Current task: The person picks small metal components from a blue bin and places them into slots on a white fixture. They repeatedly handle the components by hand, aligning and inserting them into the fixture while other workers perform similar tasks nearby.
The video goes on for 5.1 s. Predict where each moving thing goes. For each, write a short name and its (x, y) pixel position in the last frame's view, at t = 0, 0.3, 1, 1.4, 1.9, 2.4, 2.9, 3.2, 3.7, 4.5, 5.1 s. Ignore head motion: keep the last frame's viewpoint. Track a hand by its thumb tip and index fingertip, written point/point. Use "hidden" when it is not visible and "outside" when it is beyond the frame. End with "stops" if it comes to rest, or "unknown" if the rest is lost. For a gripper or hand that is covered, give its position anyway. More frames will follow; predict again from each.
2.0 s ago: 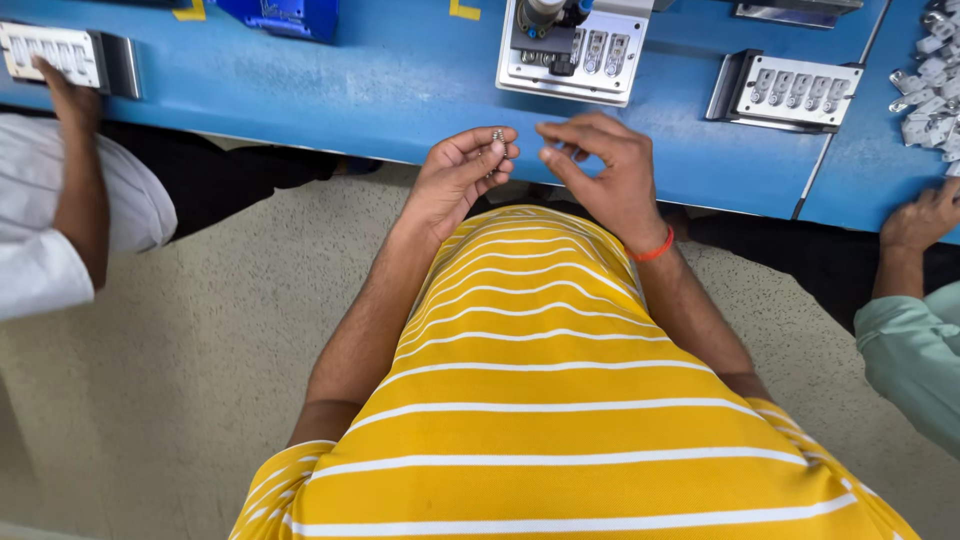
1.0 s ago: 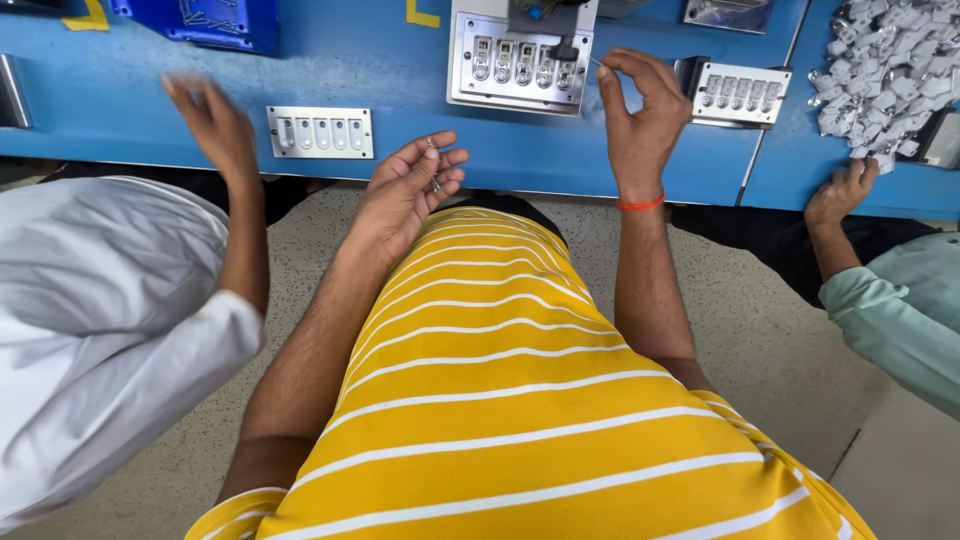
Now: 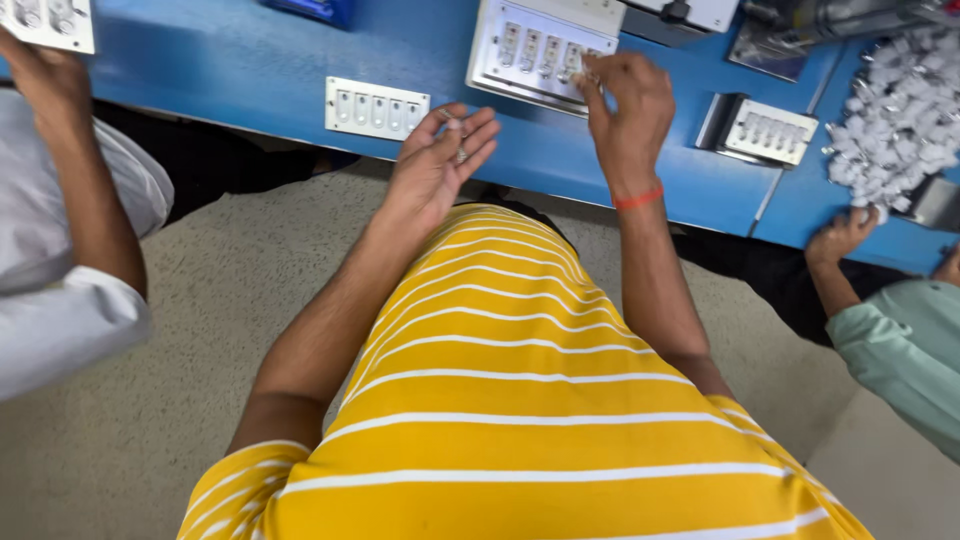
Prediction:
bunch of small metal springs: (451, 138) (479, 120) (497, 112) (516, 115) (521, 105) (490, 110) (501, 111) (513, 108) (486, 106) (496, 119) (504, 130)
left hand: (455, 118)/(465, 108) (474, 103)/(485, 95) (497, 108)/(506, 101) (519, 127)/(523, 115) (529, 110)/(537, 113) (493, 109)/(505, 114) (508, 116)/(518, 117) (520, 108)/(529, 114) (491, 114)/(510, 104) (500, 127)/(505, 121) (505, 131)/(514, 126)
right hand: (568, 78)/(579, 60) (486, 153)/(495, 132) (510, 126)/(518, 116) (533, 121)/(533, 120) (555, 106)/(548, 111) (576, 70)/(584, 63) (534, 117)/(541, 91) (531, 124)/(534, 104) (555, 62)/(561, 52) (504, 122)/(501, 102) (510, 134)/(515, 121)

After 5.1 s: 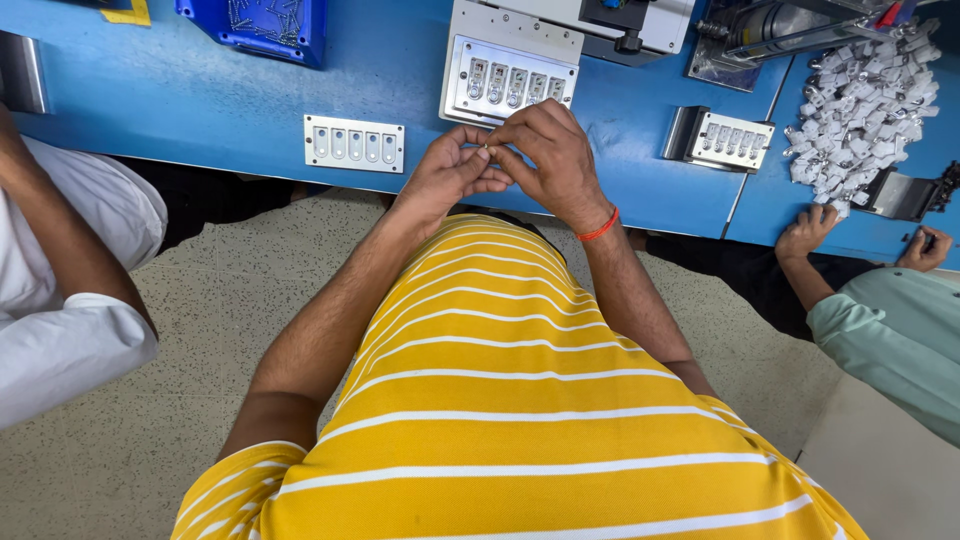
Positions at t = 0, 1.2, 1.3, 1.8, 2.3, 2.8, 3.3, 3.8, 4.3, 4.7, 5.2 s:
bunch of small metal springs: (486, 148) (499, 153) (505, 150) (504, 143) (506, 148) (570, 113) (582, 128) (578, 129) (578, 130) (572, 129) (549, 147)
left hand: (488, 150)/(496, 145) (494, 152)/(504, 149) (494, 154)/(507, 146) (494, 154)/(499, 131) (500, 143)/(488, 144) (469, 81)/(465, 76) (465, 37)/(474, 23) (441, 47)/(480, 16) (466, 65)/(472, 35) (511, 103)/(525, 64) (539, 147)/(549, 137)
right hand: (491, 153)/(496, 140) (504, 160)/(511, 144) (509, 154)/(515, 141) (509, 152)/(511, 124) (515, 154)/(515, 141) (573, 111)/(580, 103) (586, 137)/(593, 129) (581, 138)/(590, 127) (583, 140)/(591, 130) (577, 140)/(582, 126) (557, 154)/(554, 142)

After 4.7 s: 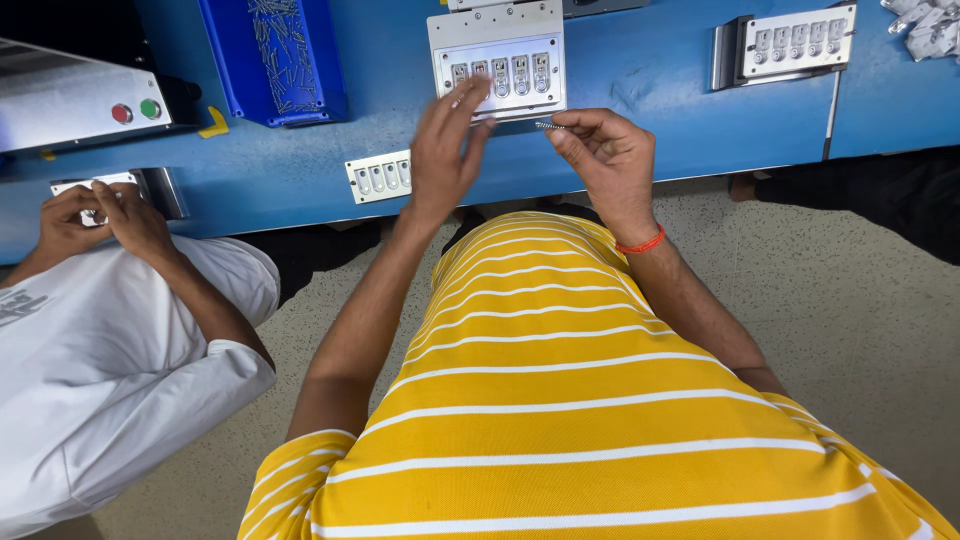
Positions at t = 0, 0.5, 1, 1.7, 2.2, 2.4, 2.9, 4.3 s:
white five-slot fixture plate with parts: (499, 77) (499, 77) (499, 77) (499, 77) (499, 77) (499, 77) (510, 84) (245, 45)
bunch of small metal springs: (547, 126) (525, 153) (528, 148) (494, 153) (426, 181) (422, 179) (410, 173) (304, 272)
left hand: (489, 120)/(487, 83) (511, 157)/(520, 144) (519, 162)/(516, 146) (492, 163)/(485, 151) (429, 187)/(424, 180) (423, 186)/(418, 180) (409, 182)/(404, 176) (304, 273)/(304, 268)
right hand: (555, 135)/(558, 119) (534, 156)/(532, 145) (543, 144)/(534, 141) (530, 103)/(535, 95) (488, 84)/(494, 75) (502, 82)/(506, 72) (530, 137)/(506, 44) (277, 73)/(266, 29)

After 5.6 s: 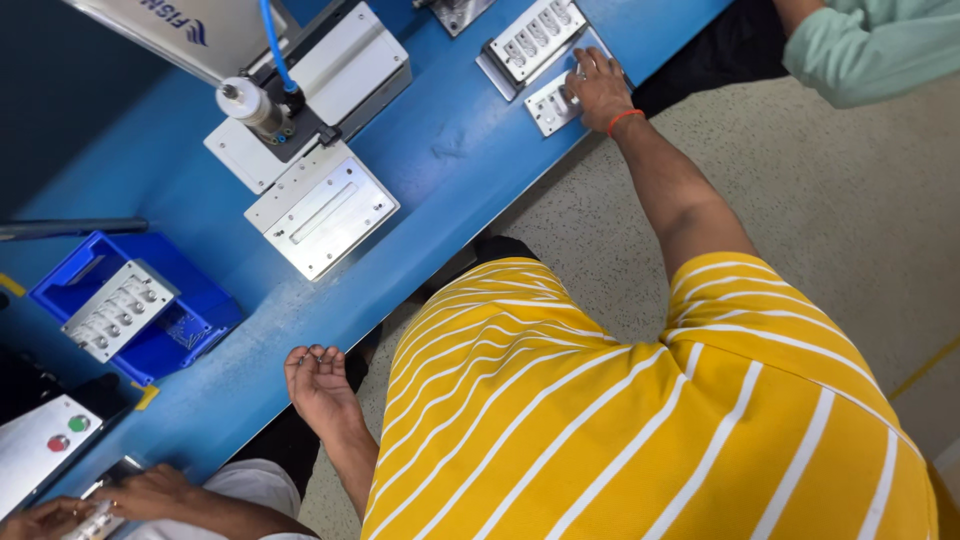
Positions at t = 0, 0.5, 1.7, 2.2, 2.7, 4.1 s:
white five-slot fixture plate with parts: (537, 33) (520, 56) (313, 250) (319, 225) stops
left hand: (308, 364)/(300, 359) (313, 379)/(305, 376) (365, 291)/(322, 267) (358, 329)/(326, 315) (341, 375)/(328, 367) (177, 296)/(181, 291)
right hand: (588, 106)/(570, 98) (544, 68)/(500, 32) (360, 251)/(296, 213) (361, 49)/(359, 41) (352, 13)/(353, 12) (459, 198)/(444, 140)

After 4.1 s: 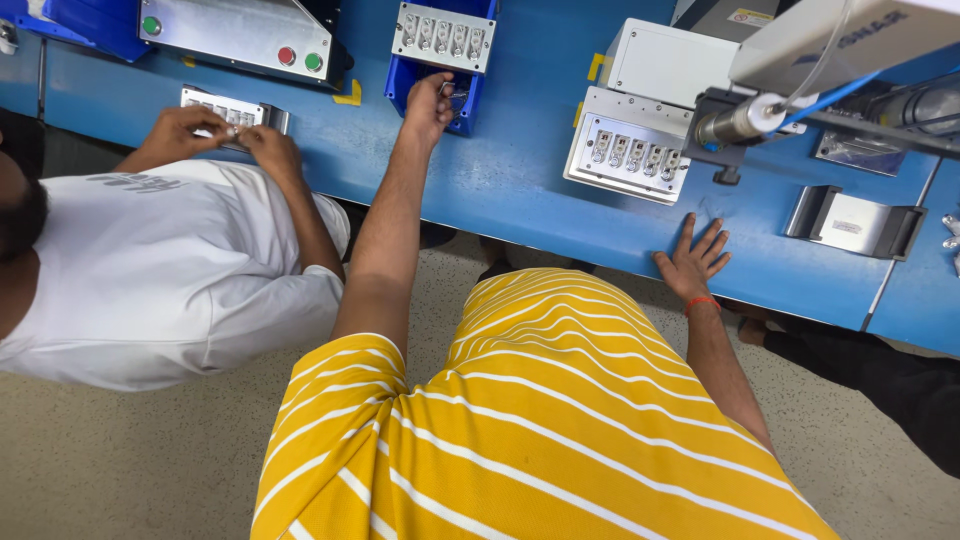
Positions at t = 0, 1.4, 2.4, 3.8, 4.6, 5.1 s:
left hand: (440, 76)/(447, 77) (459, 107)/(439, 85) (449, 107)/(448, 100) (425, 83)/(432, 94) (450, 104)/(451, 96) (448, 88)/(437, 94)

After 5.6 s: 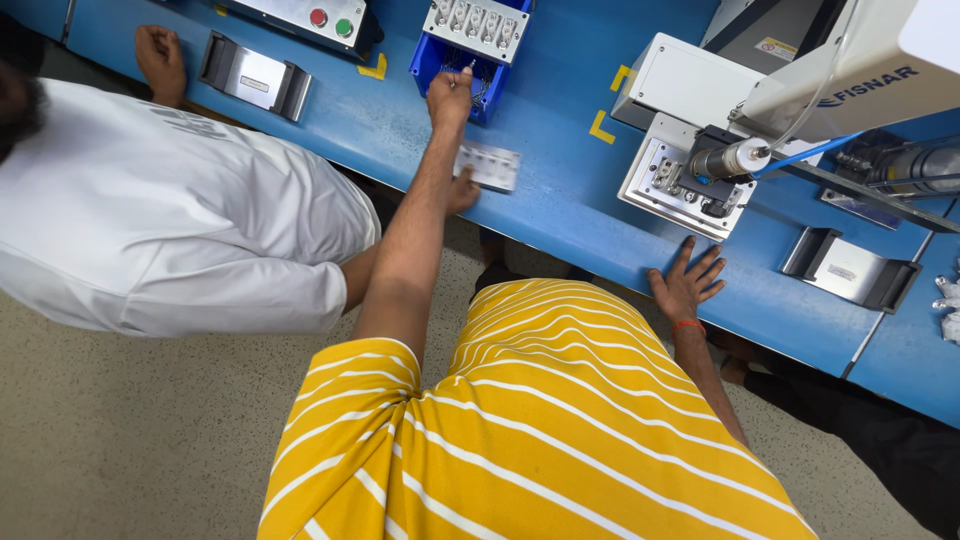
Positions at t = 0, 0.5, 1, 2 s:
bunch of small metal springs: (456, 79) (490, 192) (489, 187) (466, 218)
left hand: (469, 66)/(464, 80) (502, 184)/(500, 186) (480, 180)/(491, 198) (464, 211)/(468, 219)
right hand: (647, 271)/(695, 238) (542, 218)/(544, 202) (498, 190)/(498, 182) (512, 228)/(512, 181)

